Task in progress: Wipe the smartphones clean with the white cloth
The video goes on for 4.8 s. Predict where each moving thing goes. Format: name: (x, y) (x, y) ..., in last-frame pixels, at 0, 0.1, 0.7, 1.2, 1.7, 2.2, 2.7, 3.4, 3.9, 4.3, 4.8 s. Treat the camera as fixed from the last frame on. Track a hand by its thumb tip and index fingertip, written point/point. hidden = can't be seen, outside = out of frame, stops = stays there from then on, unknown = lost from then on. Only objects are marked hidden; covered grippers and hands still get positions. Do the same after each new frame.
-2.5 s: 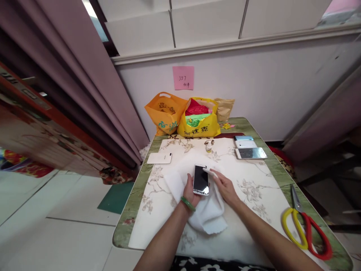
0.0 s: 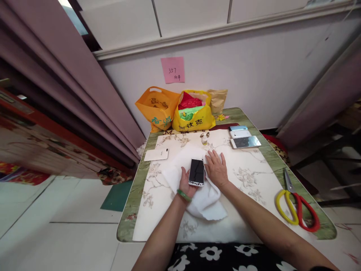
white cloth: (200, 196) (200, 196) (202, 194) (200, 196) (200, 195) (200, 195) (199, 196) (208, 190) (205, 192) stops
white and silver smartphone with black screen: (197, 172) (197, 171) (194, 171) (193, 165) (194, 171) (196, 170) (194, 168) (198, 172) (197, 175) stops
left hand: (185, 166)/(197, 164) (185, 166)/(197, 164) (185, 166)/(197, 165) (185, 166)/(196, 168) (189, 165)/(198, 163) (186, 165)/(197, 164) (185, 165)/(196, 165) (194, 167)/(198, 167) (180, 175)/(177, 172) (187, 194)/(187, 185) (178, 203)/(184, 202)
right hand: (207, 164)/(206, 157) (207, 166)/(207, 165) (201, 171)/(200, 171) (191, 176)/(188, 174) (195, 156)/(195, 157) (200, 163)/(200, 164) (192, 168)/(192, 169) (228, 158)/(228, 160) (243, 170)/(242, 172) (229, 186)/(232, 180) (222, 197)/(214, 195)

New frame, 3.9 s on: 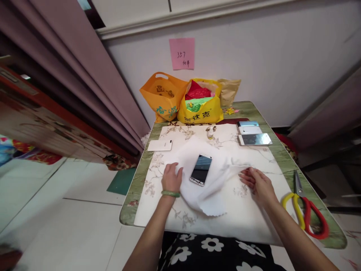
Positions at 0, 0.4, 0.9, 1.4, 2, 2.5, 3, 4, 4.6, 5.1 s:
white cloth: (206, 187) (205, 187) (203, 187) (200, 183) (196, 188) (202, 188) (198, 187) (192, 190) stops
white and silver smartphone with black screen: (201, 170) (201, 170) (201, 170) (201, 170) (201, 170) (198, 174) (190, 167) (189, 163) (190, 167) (194, 163)
left hand: (182, 168)/(179, 165) (188, 187)/(189, 178) (179, 196)/(184, 194) (170, 193)/(181, 185) (156, 182)/(156, 182) (200, 184)/(190, 169) (193, 173)/(179, 164) (194, 179)/(186, 167) stops
right hand: (249, 169)/(247, 170) (233, 184)/(236, 178) (224, 194)/(216, 190) (221, 195)/(218, 194) (239, 182)/(237, 180) (242, 184)/(246, 183) (223, 162)/(225, 162) (189, 172)/(186, 167) (195, 171)/(189, 163) (195, 177)/(192, 163)

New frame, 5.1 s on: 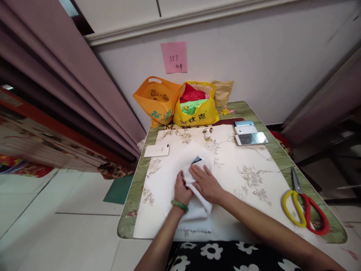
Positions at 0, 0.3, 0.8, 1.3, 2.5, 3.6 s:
white cloth: (195, 196) (196, 192) (198, 191) (201, 188) (196, 190) (198, 193)
white and silver smartphone with black screen: (193, 168) (191, 174) (194, 172) (198, 171) (196, 171) (196, 175)
left hand: (196, 184)/(186, 171) (196, 184)/(186, 170) (193, 180)/(186, 172) (189, 184)/(192, 175) (199, 189)/(188, 169) (194, 187)/(188, 175)
right hand: (195, 181)/(191, 167) (198, 170)/(199, 157) (213, 168)/(212, 159) (222, 176)/(218, 164) (200, 186)/(192, 177) (213, 174)/(210, 166)

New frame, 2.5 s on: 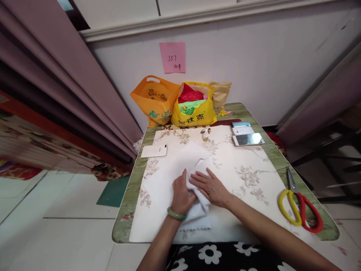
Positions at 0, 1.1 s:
right hand: (199, 186)/(190, 178) (212, 175)/(208, 167)

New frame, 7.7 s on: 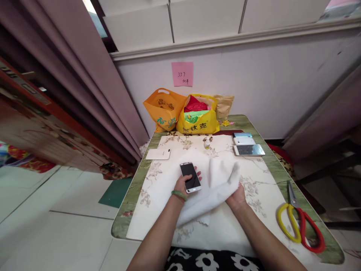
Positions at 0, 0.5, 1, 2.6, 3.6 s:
white cloth: (208, 193) (206, 193) (204, 196) (186, 197) (186, 203)
left hand: (193, 175)/(193, 167) (184, 168)/(193, 166) (183, 168)/(192, 166) (182, 176)/(192, 168) unknown
right hand: (232, 173)/(220, 169) (199, 231)/(200, 223) (213, 223)/(207, 222) (177, 181)/(181, 167) (185, 200)/(183, 180)

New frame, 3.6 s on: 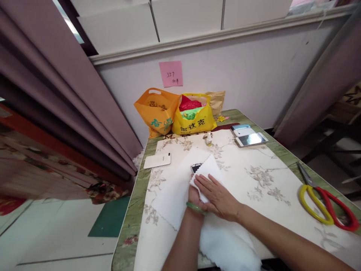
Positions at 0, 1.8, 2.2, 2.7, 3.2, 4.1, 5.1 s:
white cloth: (203, 207) (204, 203) (210, 210) (204, 209) (212, 209) (209, 205) (208, 204)
white and silver smartphone with black screen: hidden hidden (204, 181) (198, 176) (202, 183) (202, 185) hidden
right hand: (201, 204)/(195, 182) (192, 174)/(192, 161) (209, 165)/(210, 153) (197, 188)/(193, 172) (203, 169)/(203, 158) (194, 172)/(194, 161) (194, 178)/(191, 166)

